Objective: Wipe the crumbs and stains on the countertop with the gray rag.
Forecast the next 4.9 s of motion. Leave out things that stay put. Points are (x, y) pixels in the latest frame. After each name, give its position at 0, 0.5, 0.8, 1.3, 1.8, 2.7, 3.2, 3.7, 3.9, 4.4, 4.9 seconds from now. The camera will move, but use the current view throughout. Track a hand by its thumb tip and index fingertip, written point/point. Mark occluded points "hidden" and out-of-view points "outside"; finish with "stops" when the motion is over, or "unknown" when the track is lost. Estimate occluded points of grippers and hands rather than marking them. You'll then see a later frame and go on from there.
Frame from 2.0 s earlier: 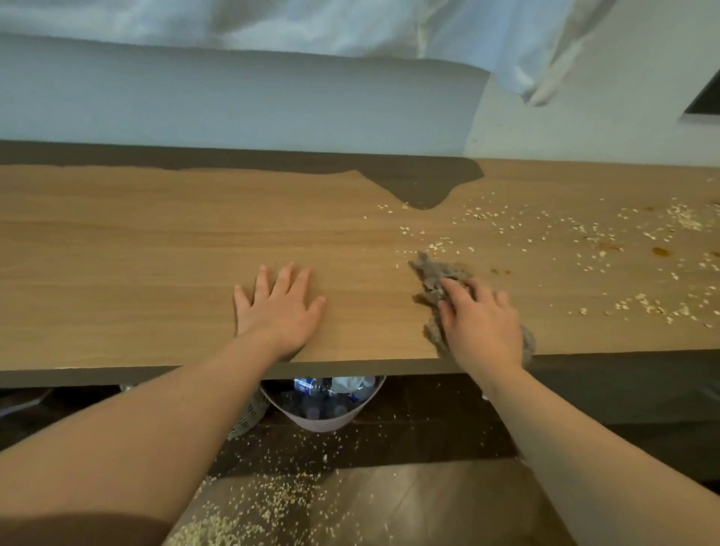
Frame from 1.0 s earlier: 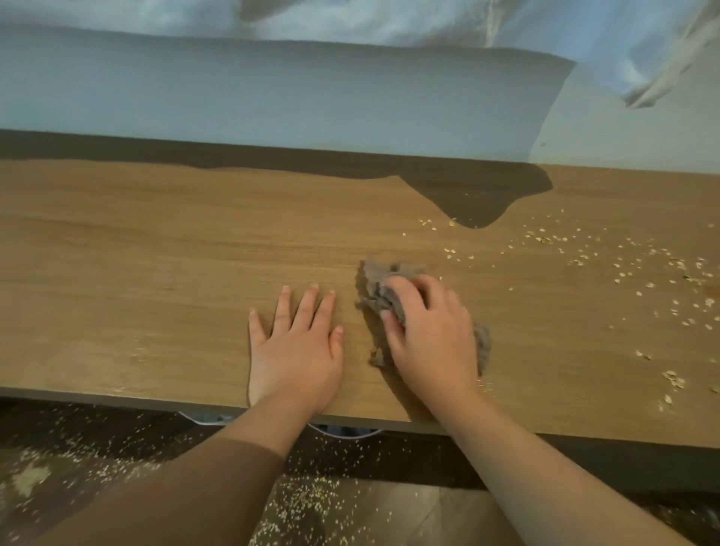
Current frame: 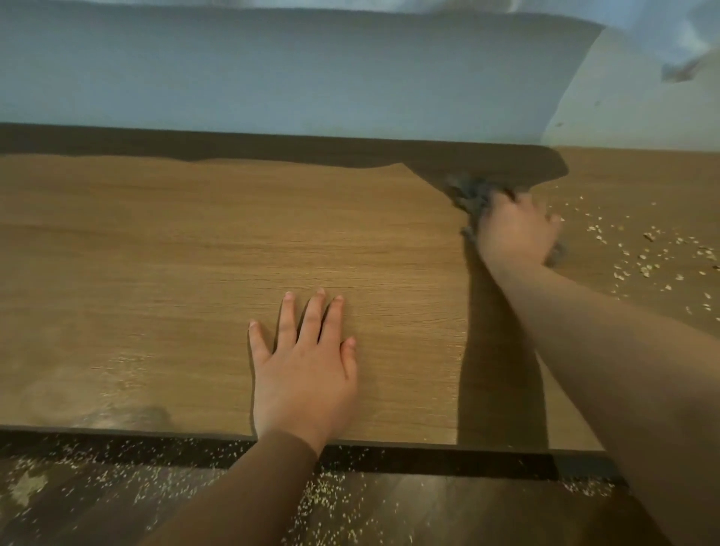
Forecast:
gray rag: (491, 207) (439, 241) (505, 278) (539, 276) (483, 256) (447, 343) (532, 335) outside (628, 343) (692, 302) (705, 247)
oat flake crumbs: (650, 257) (683, 258) (683, 258) (683, 258) (683, 258) (683, 258) (683, 258) outside outside outside outside
left hand: (350, 335)/(337, 280) (354, 333)/(339, 279) (355, 331)/(338, 282) (352, 332)/(336, 298) (349, 332)/(334, 304) (349, 329)/(333, 290) (476, 339)/(459, 295) (525, 325)/(492, 288) (530, 297)/(501, 265) (530, 293)/(503, 261) (528, 291)/(504, 256)
right hand: (492, 212)/(496, 198) (434, 240)/(431, 217) (489, 280)/(495, 255) (539, 276)/(551, 257) (480, 260)/(485, 236) (433, 387)/(432, 346) (530, 381)/(528, 341) outside (620, 378)/(618, 336) (691, 313)/(686, 283) (702, 253)/(705, 232)

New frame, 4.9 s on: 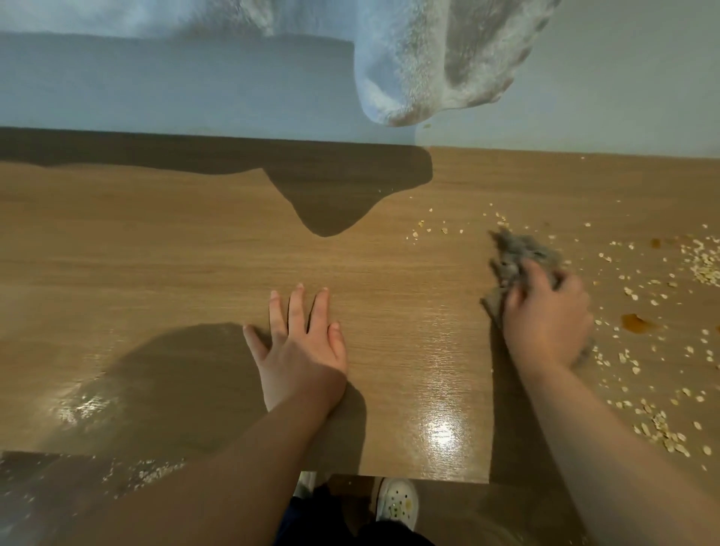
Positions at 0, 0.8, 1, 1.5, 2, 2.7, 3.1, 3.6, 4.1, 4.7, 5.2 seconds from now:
gray rag: (524, 270) (366, 268) (345, 267) (322, 238) (490, 185) (530, 187) (408, 248) (492, 284) (591, 322) (527, 369) (646, 384)
oat flake crumbs: (641, 298) (597, 300) (597, 300) (597, 300) (595, 284) (635, 279) (652, 306) (652, 306) (697, 309) (700, 316) outside
left hand: (329, 316)/(319, 278) (309, 307)/(290, 269) (297, 295)/(282, 257) (292, 261)/(276, 230) (293, 262)/(280, 231) (295, 263)/(280, 235) (294, 265)/(280, 234) (369, 321)/(354, 281) (379, 343)/(367, 303) (390, 354)/(384, 309) (448, 368)/(423, 322)
right hand: (517, 278)/(530, 254) (366, 292)/(367, 260) (344, 280)/(339, 255) (314, 245)/(315, 221) (486, 185)/(500, 179) (523, 199)/(537, 186) (399, 277)/(400, 249) (488, 305)/(495, 281) (577, 341)/(591, 318) (510, 410)/(519, 380) (643, 421)/(646, 391)

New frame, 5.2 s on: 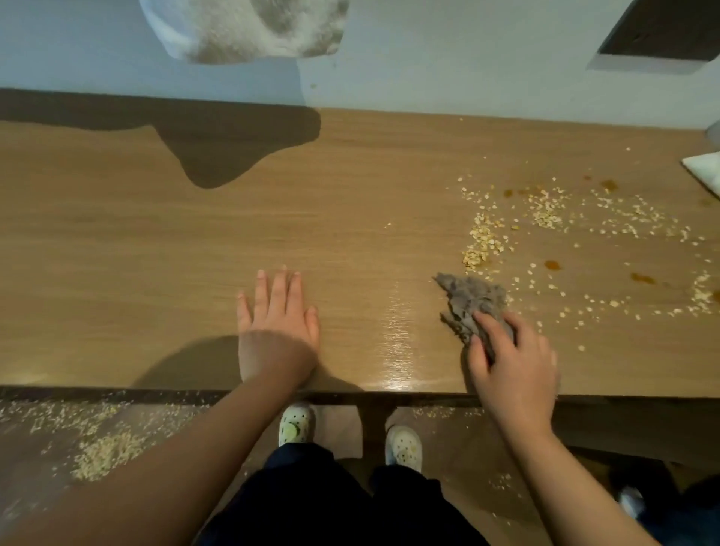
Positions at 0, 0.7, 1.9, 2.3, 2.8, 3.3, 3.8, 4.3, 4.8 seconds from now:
gray rag: (477, 308) (565, 276) (390, 215) (510, 159) (418, 118) (496, 119) (493, 188) (473, 284) (493, 262)
oat flake crumbs: (540, 234) (594, 221) (601, 242) (599, 200) (631, 179) stops
left hand: (310, 301)/(292, 263) (357, 286)/(340, 257) (348, 223)/(334, 197) (354, 220)/(337, 196) (356, 220)/(334, 193) (356, 217)/(336, 192) (356, 217)/(337, 194) (357, 218)/(339, 194) (363, 218)/(361, 189)
right hand: (472, 339)/(478, 315) (559, 287)/(562, 263) (388, 234)/(380, 211) (503, 166)/(508, 152) (431, 118)/(412, 108) (503, 118)/(491, 107) (504, 179)/(483, 176) (494, 280)/(463, 286) (503, 243)/(479, 248)

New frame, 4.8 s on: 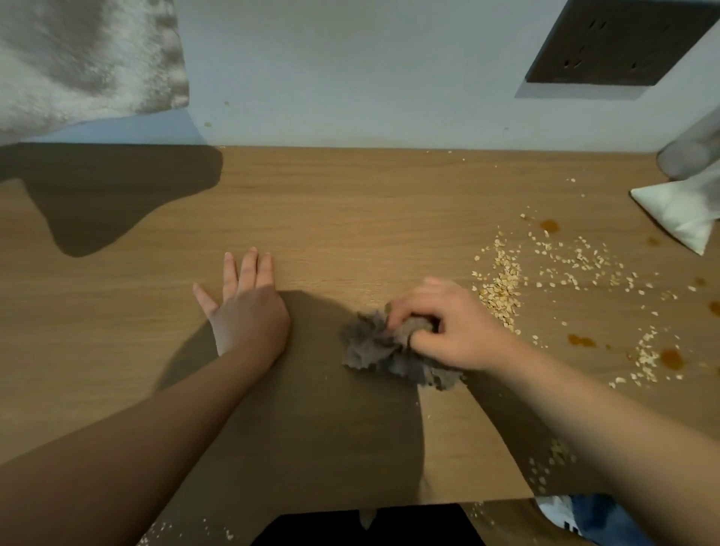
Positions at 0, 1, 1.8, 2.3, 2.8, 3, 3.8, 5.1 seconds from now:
gray rag: (396, 347) (460, 158) (466, 232) (549, 186) (559, 165) (525, 193) (578, 212) (625, 222)
oat flake crumbs: (534, 287) (534, 287) (510, 326) (491, 347) stops
left hand: (263, 283)/(264, 246) (352, 251)/(318, 217) (394, 241)/(379, 214) (400, 242)/(382, 212) (396, 242)/(381, 212) (397, 242)/(382, 212) (401, 249)/(384, 218) (433, 278)/(413, 243)
right hand: (404, 327)/(384, 326) (459, 157)/(447, 141) (478, 242)/(454, 222) (541, 194)/(534, 176) (544, 170)/(544, 147) (528, 186)/(510, 171) (581, 207)/(572, 187) (634, 221)/(634, 199)

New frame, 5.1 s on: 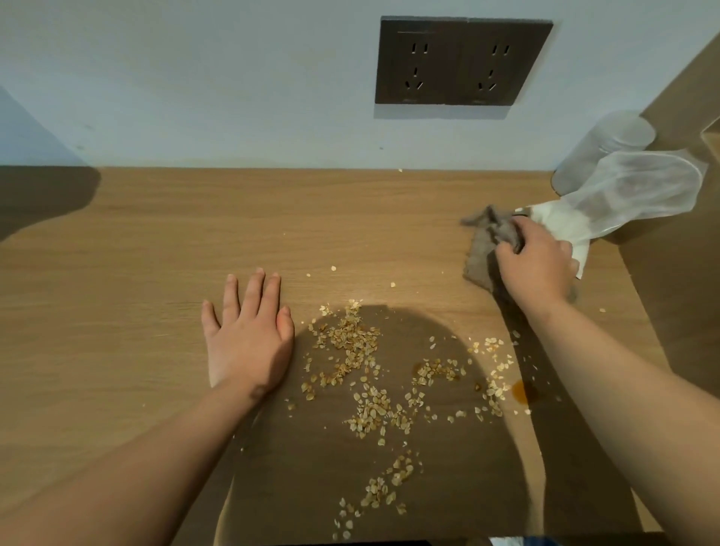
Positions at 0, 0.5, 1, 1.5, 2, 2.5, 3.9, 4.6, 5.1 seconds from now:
gray rag: (499, 243) (457, 197) (385, 206) (393, 198) (381, 249) (506, 271) (525, 371) (459, 372) (404, 352)
oat flake crumbs: (377, 377) (377, 377) (377, 377) (377, 377) (377, 377) (377, 377) (375, 384) (372, 394) (364, 397)
left hand: (282, 301)/(271, 265) (281, 299)/(273, 266) (285, 302)/(275, 266) (284, 303)/(275, 268) (282, 298)/(274, 261) (304, 320)/(301, 280) (306, 326)/(304, 288) (261, 378)/(263, 338) (257, 380)/(258, 345)
right hand: (504, 243)/(510, 220) (435, 192)/(458, 169) (364, 210)/(358, 194) (381, 205)/(372, 178) (385, 250)/(363, 216) (511, 274)/(502, 240) (509, 393)/(513, 350) (464, 373)/(469, 332) (401, 371)/(392, 336)

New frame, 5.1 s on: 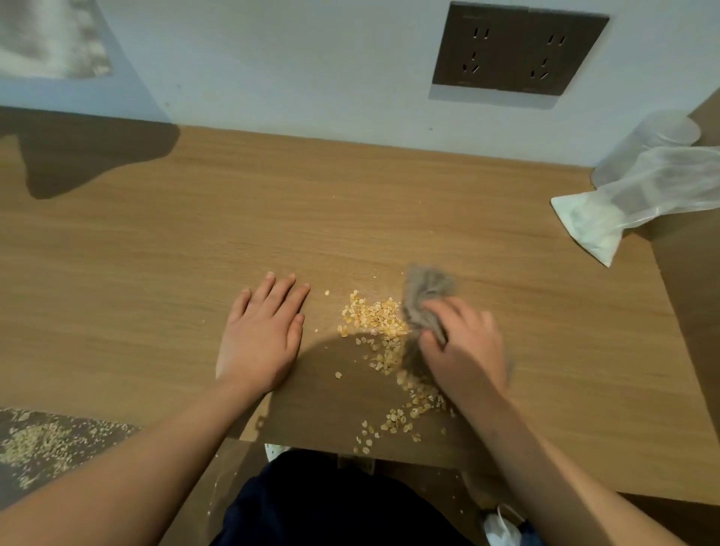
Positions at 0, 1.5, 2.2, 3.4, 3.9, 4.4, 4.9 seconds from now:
gray rag: (432, 308) (441, 191) (326, 224) (385, 343) (465, 360) (473, 369) (493, 261)
oat flake crumbs: (389, 349) (387, 355) (387, 355) (379, 390) (395, 384) (325, 403) (325, 403)
left hand: (299, 314)/(301, 290) (280, 283)/(286, 259) (283, 277)/(267, 238) (276, 316)/(273, 283) (269, 336)/(272, 297) (234, 345)/(229, 303) (230, 333)/(215, 295)
right hand: (428, 324)/(423, 294) (429, 181)/(436, 167) (319, 232)/(311, 235) (396, 335)/(371, 330) (465, 370)/(463, 334) (474, 371)/(503, 344) (489, 250)/(506, 233)

